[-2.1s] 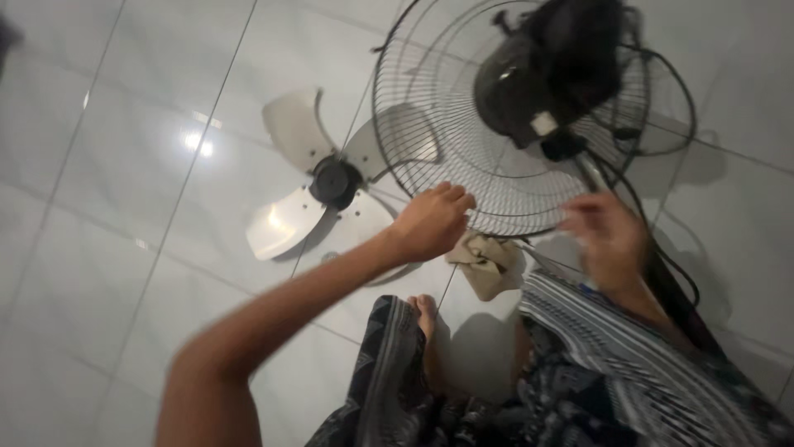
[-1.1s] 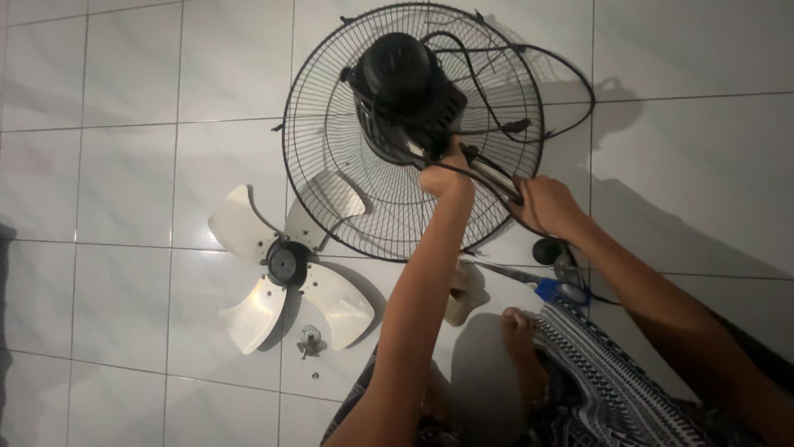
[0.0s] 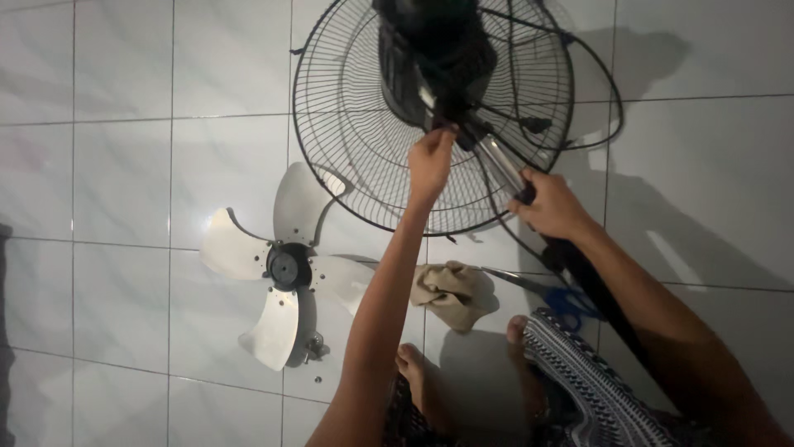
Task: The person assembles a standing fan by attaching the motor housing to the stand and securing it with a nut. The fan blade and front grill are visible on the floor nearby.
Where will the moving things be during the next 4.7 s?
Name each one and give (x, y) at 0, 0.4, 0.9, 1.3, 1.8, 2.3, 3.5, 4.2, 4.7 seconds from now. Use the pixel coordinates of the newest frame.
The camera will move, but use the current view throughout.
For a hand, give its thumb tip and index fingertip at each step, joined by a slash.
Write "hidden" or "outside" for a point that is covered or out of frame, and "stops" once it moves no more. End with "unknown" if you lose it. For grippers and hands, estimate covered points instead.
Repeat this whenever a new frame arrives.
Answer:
black standing fan with wire grille: (437, 77) (441, 88) (443, 82) (446, 82) (436, 91) (438, 94) (428, 114) (435, 117) (426, 119)
left hand: (449, 135)/(453, 132) (457, 157)/(453, 126) (476, 165)/(454, 131) (476, 158)/(456, 130) (477, 162)/(456, 139) (482, 168)/(460, 143) (461, 161)/(456, 152) (460, 150)/(453, 162) (448, 162)/(437, 155)
right hand: (509, 207)/(520, 185) (516, 204)/(522, 198) (514, 199)/(521, 195) (515, 204)/(522, 197) (511, 212)/(528, 195) (513, 215)/(528, 204) (491, 236)/(515, 225) (469, 218)/(480, 242) (466, 222)/(482, 238)

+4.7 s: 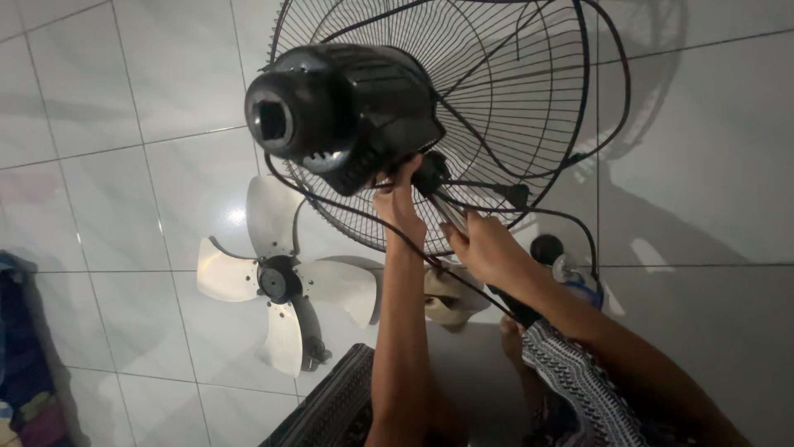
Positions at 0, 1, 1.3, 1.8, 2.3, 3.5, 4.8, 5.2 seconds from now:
black standing fan with wire grille: (378, 122) (337, 158) (330, 163) (326, 165) (329, 164) (335, 172) (363, 160) (365, 155)
left hand: (414, 163)/(402, 156) (373, 188)/(366, 170) (368, 188)/(364, 171) (388, 180)/(383, 169) (392, 170)/(385, 158) (389, 191)/(398, 180) (402, 179)/(412, 168) (413, 186)/(421, 171)
right hand: (444, 228)/(466, 241) (422, 232)/(444, 228) (420, 226)/(442, 220) (424, 232)/(442, 221) (423, 232)/(443, 232) (546, 152)/(535, 184) (487, 234)/(465, 217) (488, 232)/(466, 216)

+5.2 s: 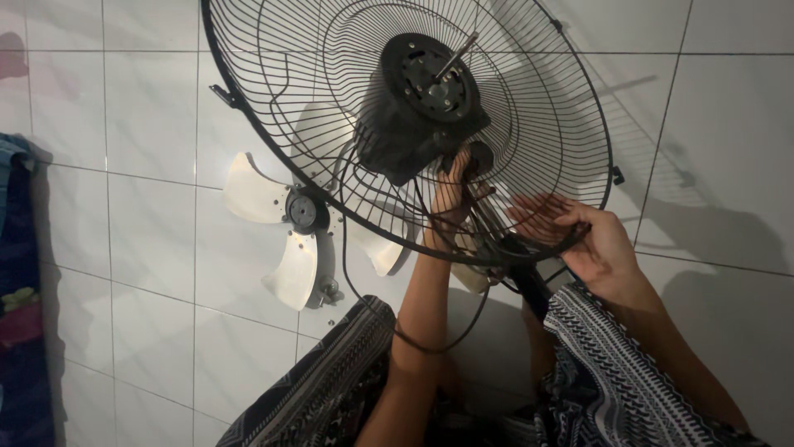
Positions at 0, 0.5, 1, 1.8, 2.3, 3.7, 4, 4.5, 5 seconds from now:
black standing fan with wire grille: (432, 118) (435, 115) (443, 109) (442, 107) (441, 110) (436, 95) (440, 99) (430, 96) (437, 73)
left hand: (460, 164)/(466, 153) (481, 172)/(482, 150) (488, 150)/(492, 141) (468, 156)/(498, 141) (471, 153)/(498, 140) (478, 134)/(490, 125) (481, 140)/(485, 129) (452, 130)/(469, 121) (480, 113)/(488, 109)
right hand: (560, 217)/(534, 198) (579, 195)/(545, 189) (593, 182)/(557, 179) (595, 179)/(556, 178) (597, 178)/(559, 177) (646, 131)/(580, 138) (561, 245)/(601, 206) (558, 266)/(566, 258) (579, 276)/(579, 267)

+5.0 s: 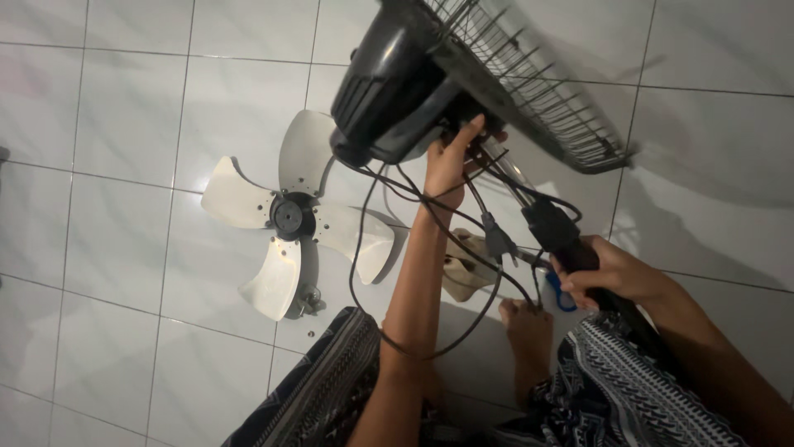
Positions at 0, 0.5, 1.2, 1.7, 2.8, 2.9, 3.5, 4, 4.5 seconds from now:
black standing fan with wire grille: (434, 87) (467, 56) (519, 44) (547, 52) (552, 55) (546, 54) (553, 55) (557, 51) (562, 50)
left hand: (474, 128)/(480, 125) (449, 116)/(436, 121) (526, 82)/(421, 21) (582, 53)/outside (557, 147)/(502, 72) (566, 153)/(504, 76) (568, 153)/(503, 79) (572, 156)/(500, 77) (576, 162)/(505, 77)
right hand: (564, 287)/(563, 278) (585, 297)/(569, 280) (591, 304)/(580, 300) (618, 280)/(595, 279) (581, 246)/(595, 235) (574, 244)/(604, 234) (586, 256)/(613, 241) (586, 271)/(583, 268) (582, 266)/(586, 271)

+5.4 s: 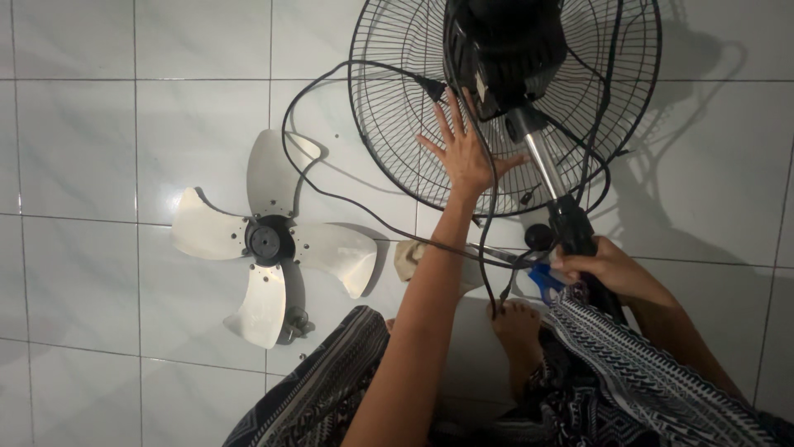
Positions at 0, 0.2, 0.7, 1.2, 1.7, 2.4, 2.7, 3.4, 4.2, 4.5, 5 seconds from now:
left hand: (532, 163)/(469, 92) (531, 163)/(472, 91) (534, 160)/(474, 89) (533, 158)/(469, 87) (529, 163)/(476, 90) (509, 149)/(463, 97) (500, 111)/(461, 75) (520, 128)/(461, 69) (511, 167)/(479, 120) (510, 168)/(480, 129) (515, 172)/(482, 125)
right hand: (555, 265)/(565, 268) (556, 264)/(565, 267) (559, 262)/(572, 268) (556, 257)/(570, 266) (551, 261)/(566, 267) (551, 253)/(546, 251) (549, 246)/(547, 245) (545, 253)/(547, 257) (545, 252)/(548, 254) (544, 257)/(554, 260) (552, 258)/(539, 254)

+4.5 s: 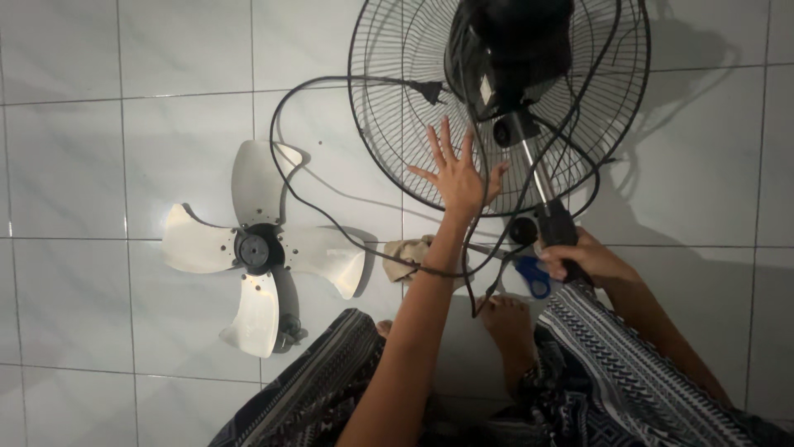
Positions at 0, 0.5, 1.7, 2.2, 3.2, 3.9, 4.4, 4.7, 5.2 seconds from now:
black standing fan with wire grille: (506, 77) (507, 76) (518, 71) (519, 74) (516, 73) (518, 70) (523, 67) (523, 72) (522, 75)
left hand: (504, 165)/(472, 127) (509, 169)/(473, 123) (508, 168)/(478, 120) (509, 168)/(479, 124) (508, 172)/(478, 126) (512, 168)/(482, 124) (496, 170)/(485, 122) (497, 175)/(485, 126) (521, 169)/(488, 127)
right hand: (540, 254)/(550, 256) (548, 254)/(535, 251) (510, 137)/(519, 135) (513, 139)/(521, 141) (503, 148)/(517, 136) (510, 148)/(524, 136) (516, 143)/(527, 139) stops

